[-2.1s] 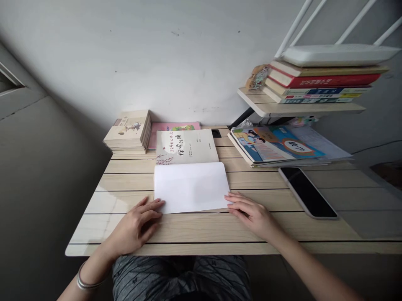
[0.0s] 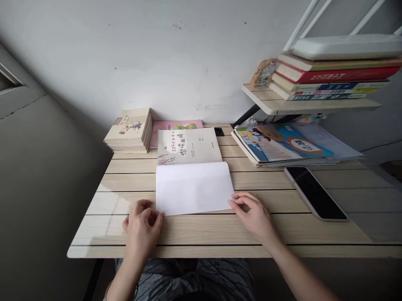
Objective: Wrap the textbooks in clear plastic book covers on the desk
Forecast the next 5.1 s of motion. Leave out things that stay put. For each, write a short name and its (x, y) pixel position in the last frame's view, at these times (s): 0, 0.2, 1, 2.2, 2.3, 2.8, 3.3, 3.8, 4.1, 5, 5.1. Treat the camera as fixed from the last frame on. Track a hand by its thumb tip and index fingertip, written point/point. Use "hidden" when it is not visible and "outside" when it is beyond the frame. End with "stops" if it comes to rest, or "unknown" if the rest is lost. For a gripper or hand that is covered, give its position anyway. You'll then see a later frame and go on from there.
left hand: (160, 212)/(158, 220) (159, 212)/(158, 220) (159, 213)/(165, 216) (194, 238)/(178, 207) (198, 244)/(182, 208) (197, 236)/(192, 208) (186, 231)/(190, 209) (188, 232)/(186, 208) (173, 231)/(172, 210) (213, 224)/(217, 203) (223, 229)/(228, 206)
right hand: (231, 200)/(236, 210) (231, 200)/(236, 210) (231, 200)/(236, 209) (232, 208)/(225, 205) (232, 210)/(225, 205) (227, 212)/(223, 202) (186, 238)/(187, 209) (225, 225)/(231, 202) (227, 223)/(233, 202) (232, 215)/(232, 203) (236, 211)/(234, 205)

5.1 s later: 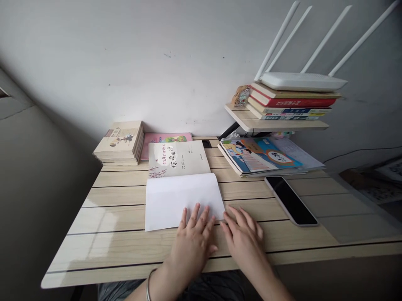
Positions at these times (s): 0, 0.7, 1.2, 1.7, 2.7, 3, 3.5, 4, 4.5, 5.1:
left hand: (212, 241)/(216, 217) (217, 247)/(219, 219) stops
right hand: (224, 222)/(222, 216) (223, 211)/(222, 215) (221, 211)/(223, 217) (222, 212)/(224, 219) (222, 211)/(222, 217) (222, 212)/(221, 217) (222, 209)/(229, 207) (218, 212)/(222, 204) (225, 212)/(227, 204) (208, 215)/(196, 211)

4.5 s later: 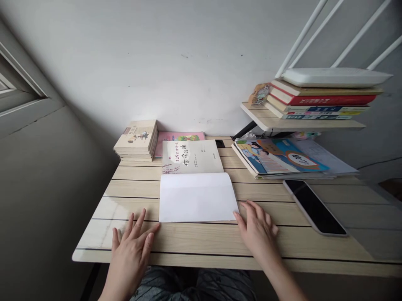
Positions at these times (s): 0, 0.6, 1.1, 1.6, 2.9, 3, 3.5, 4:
green and white textbook with clear plastic cover: (195, 177) (195, 173) (192, 159) (192, 161) (189, 164) (188, 165) stops
left hand: (152, 235)/(158, 223) (153, 195)/(152, 196) (169, 176)/(161, 169) (166, 177)/(161, 167) (165, 176)/(163, 166) (164, 177)/(163, 167) (204, 200)/(212, 189) (200, 190)/(205, 181)
right hand: (238, 212)/(241, 205) (222, 212)/(210, 206) (194, 144)/(192, 139) unknown

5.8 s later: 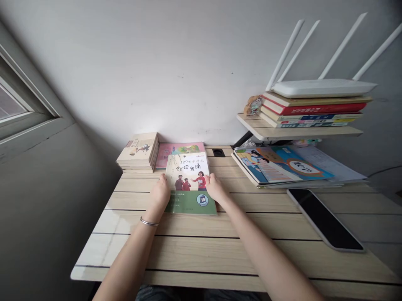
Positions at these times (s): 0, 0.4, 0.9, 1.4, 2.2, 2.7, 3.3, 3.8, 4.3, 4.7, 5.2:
green and white textbook with clear plastic cover: (190, 182) (191, 183) (193, 195) (186, 174) (184, 174) (183, 174) (184, 174) (184, 176) (185, 178) (184, 176) (184, 174)
right hand: (206, 175)/(206, 181) (207, 176)/(209, 178) (213, 182)/(213, 188) (201, 168)/(202, 174) (201, 171)/(210, 171) (199, 154)/(206, 155) (204, 143)/(206, 153) (160, 182)/(169, 177) (164, 154)/(172, 153) (166, 152)/(171, 158) (168, 195)/(175, 193)

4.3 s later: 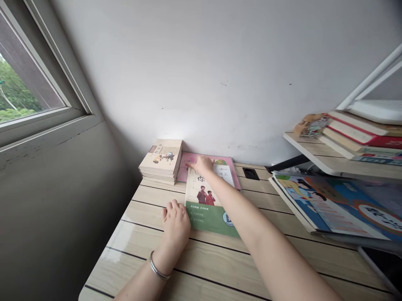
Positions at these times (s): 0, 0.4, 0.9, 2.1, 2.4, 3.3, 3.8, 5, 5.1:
green and white textbook with clear plastic cover: (211, 197) (212, 196) (213, 194) (214, 193) (217, 198) (212, 223) (211, 222) (212, 224) (214, 230)
left hand: (178, 210)/(182, 213) (181, 206)/(180, 213) (186, 217)/(179, 216) (195, 203)/(189, 205) (195, 210)/(191, 203) (213, 280)/(223, 255) (172, 261)/(172, 241) (173, 235)/(172, 227) (171, 230)/(171, 223)
right hand: (187, 163)/(196, 164) (192, 162)/(195, 170) (191, 216)/(199, 214) (241, 222)/(244, 234) (253, 215)/(253, 222) (219, 280)/(212, 248) (263, 273)/(254, 248) (256, 257)/(262, 267) (254, 265)/(260, 275)

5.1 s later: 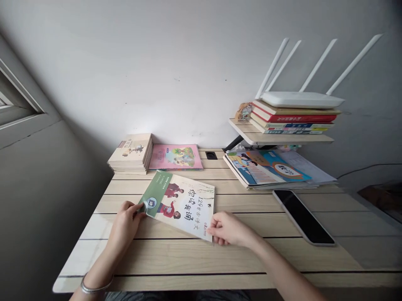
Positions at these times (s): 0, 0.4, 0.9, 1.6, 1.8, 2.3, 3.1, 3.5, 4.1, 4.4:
green and white textbook with clear plastic cover: (180, 203) (183, 207) (188, 181) (189, 175) (191, 176) (191, 176) (191, 179) (193, 185) (191, 198) (195, 231)
left hand: (144, 212)/(145, 207) (144, 210)/(142, 207) (151, 182)/(148, 176) (180, 203)/(182, 202) (180, 206)/(182, 206) (172, 205)/(173, 207) (173, 185)/(170, 190) (175, 192)/(176, 191) (173, 202)/(168, 205) (161, 208)/(158, 210)
right hand: (210, 221)/(214, 226) (198, 191)/(203, 189) (206, 185)/(205, 183) (198, 194)/(199, 191) (185, 208)/(185, 206) (214, 200)/(215, 201) (207, 196)/(207, 193) (213, 197)/(211, 196) (206, 191)/(207, 196) (207, 206)/(215, 211)

